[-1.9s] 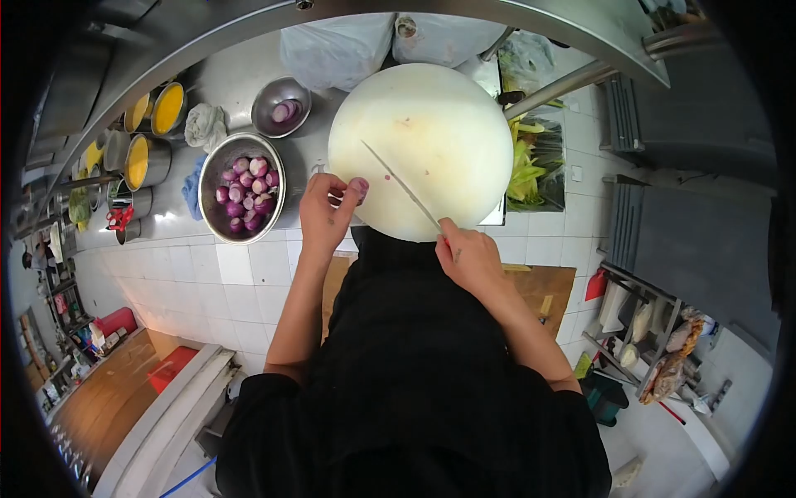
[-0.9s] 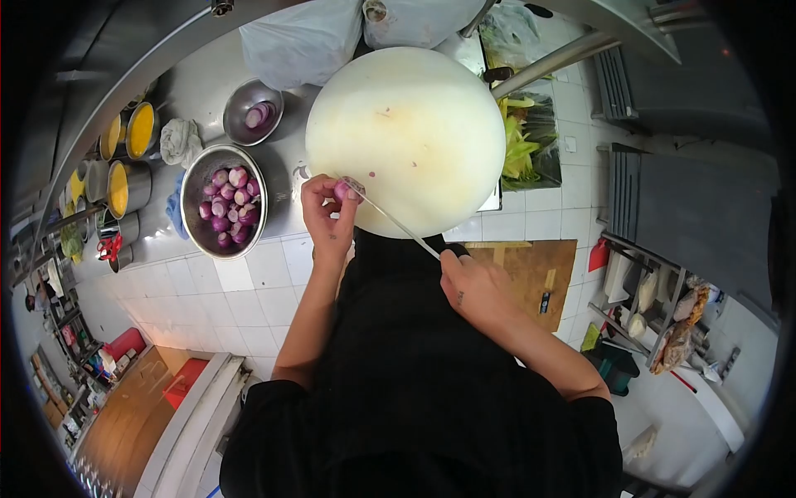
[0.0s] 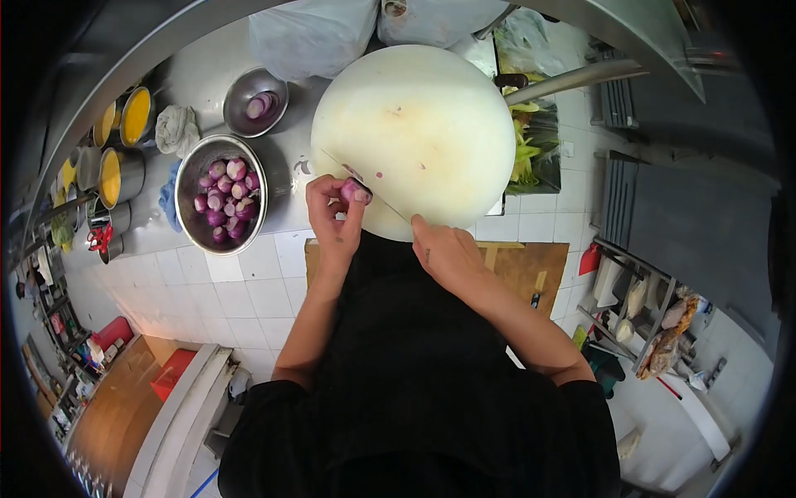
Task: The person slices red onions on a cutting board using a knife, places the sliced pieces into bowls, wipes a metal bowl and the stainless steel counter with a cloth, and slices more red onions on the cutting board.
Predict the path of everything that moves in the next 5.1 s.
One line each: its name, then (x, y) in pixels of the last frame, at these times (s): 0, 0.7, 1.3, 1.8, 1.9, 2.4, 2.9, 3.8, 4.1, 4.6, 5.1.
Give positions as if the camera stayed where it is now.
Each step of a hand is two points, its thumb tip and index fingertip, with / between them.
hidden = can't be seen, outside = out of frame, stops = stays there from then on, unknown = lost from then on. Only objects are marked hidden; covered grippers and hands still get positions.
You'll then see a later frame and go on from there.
kitchen knife with red handle: (379, 199) (408, 233) (406, 231) (383, 202) (385, 204) (407, 235) (406, 233) (386, 208) (385, 209) (405, 235) (401, 234)
right hand: (419, 242)/(423, 231) (449, 281)/(455, 272) (449, 278)/(455, 271) (423, 241)/(427, 232) (424, 243)/(429, 235) (451, 280)/(458, 275) (450, 278)/(457, 274) (425, 243)/(429, 238) (425, 253)/(432, 246) (448, 278)/(456, 277) (447, 282)/(454, 277)

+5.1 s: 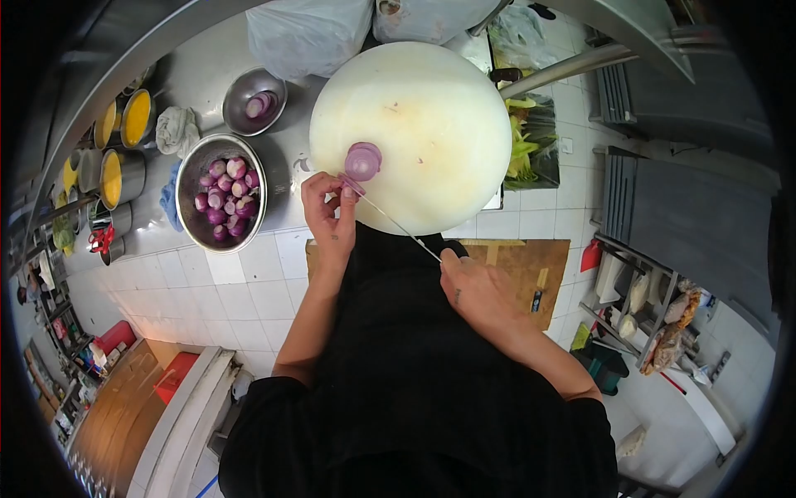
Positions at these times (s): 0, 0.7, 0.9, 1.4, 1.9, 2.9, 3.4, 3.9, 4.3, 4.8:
kitchen knife with red handle: (399, 227) (385, 212) (382, 210) (381, 204) (383, 208) (400, 226) (393, 221) (379, 211) stops
right hand: (446, 274)/(453, 268) (431, 255)/(435, 249) (428, 252)/(433, 246) (423, 241)/(427, 235) (423, 247)/(429, 242) (443, 270)/(451, 265) (436, 266)/(443, 260) (424, 254)/(430, 247) (420, 250)/(424, 242) (421, 248)/(424, 242)

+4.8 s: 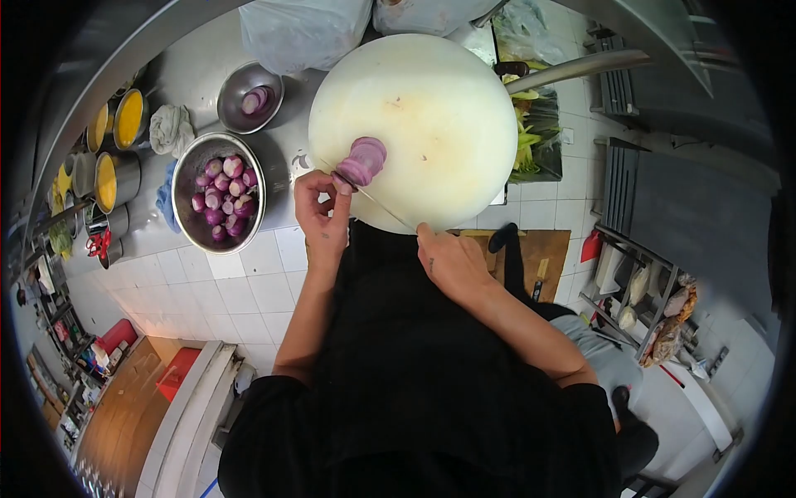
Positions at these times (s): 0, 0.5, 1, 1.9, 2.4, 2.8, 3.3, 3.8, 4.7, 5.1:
kitchen knife with red handle: (381, 205) (441, 176) (465, 165) (460, 157) (447, 136) (452, 133) (451, 132) (401, 185) (416, 222) (394, 197)
peeled red onion: (345, 182) (355, 167) (367, 166) (268, 103) stops
peeled red onion: hidden hidden hidden hidden (215, 237) (228, 228) (224, 219) (361, 194) (365, 182) (361, 180)
left hand: (346, 186)/(332, 181) (348, 183)/(331, 161) (361, 190)/(378, 159) (172, 174)/(168, 166) (197, 241)/(192, 231) (227, 227)/(220, 221) (207, 203)/(233, 194) (368, 200)/(355, 180) (365, 183)/(352, 178) (366, 185)/(353, 175)
right hand: (424, 246)/(428, 240) (467, 229)/(474, 230) (479, 213)/(486, 218) (477, 208)/(481, 215) (464, 190)/(473, 188) (465, 188)/(473, 185) (465, 184)/(473, 181) (437, 231)/(443, 223) (460, 268)/(466, 263) (436, 238)/(441, 231)

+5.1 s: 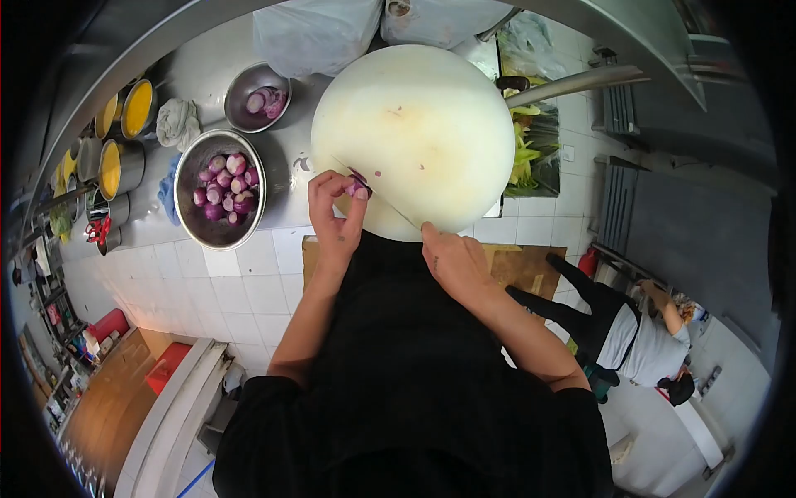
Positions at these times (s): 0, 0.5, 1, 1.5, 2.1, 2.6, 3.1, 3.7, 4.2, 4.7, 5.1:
kitchen knife with red handle: (389, 204) (391, 207) (388, 204) (400, 225) (405, 233) (398, 224) (386, 202) (404, 232) (402, 232) (389, 219) (384, 206)
right hand: (428, 247)/(434, 240) (427, 251)/(432, 244) (425, 248)/(430, 242) (440, 270)/(448, 266) (446, 280)/(454, 279) (440, 268)/(445, 266) (422, 239)/(429, 237) (445, 280)/(450, 271) (445, 283)/(451, 277) (432, 263)/(435, 256) (423, 247)/(428, 240)

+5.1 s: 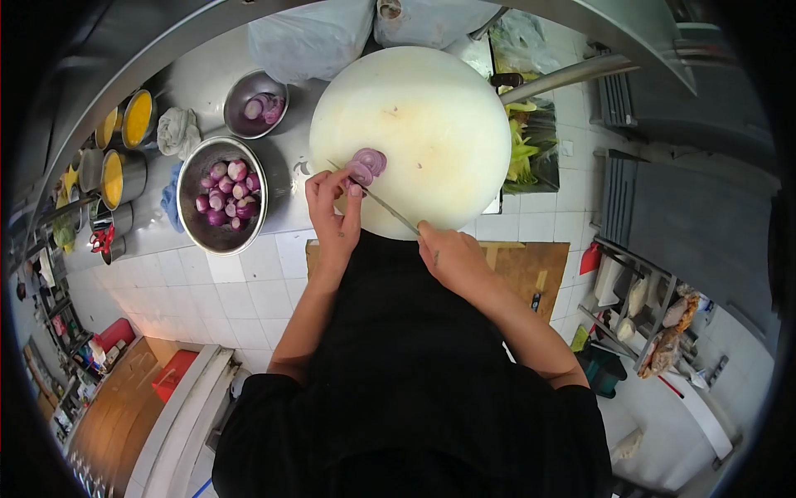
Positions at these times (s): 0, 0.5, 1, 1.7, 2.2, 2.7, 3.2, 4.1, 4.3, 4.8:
kitchen knife with red handle: (384, 205) (386, 209) (395, 225) (393, 221) (383, 213) (380, 208) (453, 197) (456, 177) (452, 179) (439, 154)
peeled red onion: (354, 188) (354, 189) (352, 188) (351, 188) (349, 185) (353, 181) (360, 174) (261, 89) stops
left hand: (358, 185)/(347, 177) (354, 189)/(346, 180) (351, 191)/(345, 185) (349, 191)/(342, 186) (347, 188)/(339, 182) (357, 188)/(350, 172) (354, 189)/(350, 142) (272, 90)/(249, 85) (259, 90)/(235, 92) (172, 234)/(168, 230)
right hand: (424, 245)/(428, 238) (423, 251)/(429, 244) (437, 271)/(445, 266) (438, 265)/(441, 258) (424, 256)/(427, 247) (421, 250)/(425, 243) (475, 251)/(481, 253) (473, 232)/(479, 234) (470, 232)/(476, 235) (455, 207)/(463, 205)

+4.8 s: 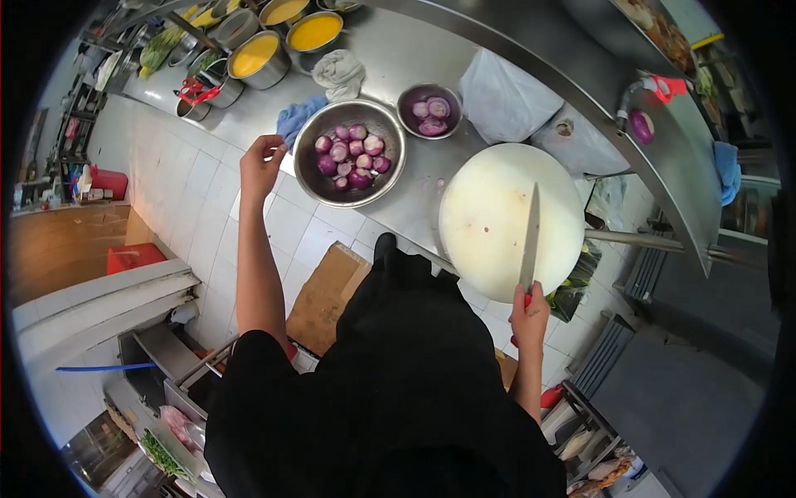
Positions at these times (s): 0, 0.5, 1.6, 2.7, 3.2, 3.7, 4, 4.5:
kitchen knife with red handle: (530, 244) (539, 242) (485, 247) (485, 273) (476, 251) (478, 256) stops
peeled red onion: (323, 144) (326, 147) (454, 223) (464, 223) stops
left hand: (285, 144)/(281, 138) (333, 154)/(332, 150) (451, 227)/(453, 208) (465, 225)/(461, 210) (465, 225)/(468, 209) (466, 224)/(470, 217) (469, 226)/(477, 218) (464, 223)/(470, 214)
right hand: (520, 286)/(522, 289) (525, 278)/(528, 283) (492, 293)/(498, 287) (495, 325)/(502, 321) (484, 298)/(489, 292) (484, 302)/(491, 298) stops

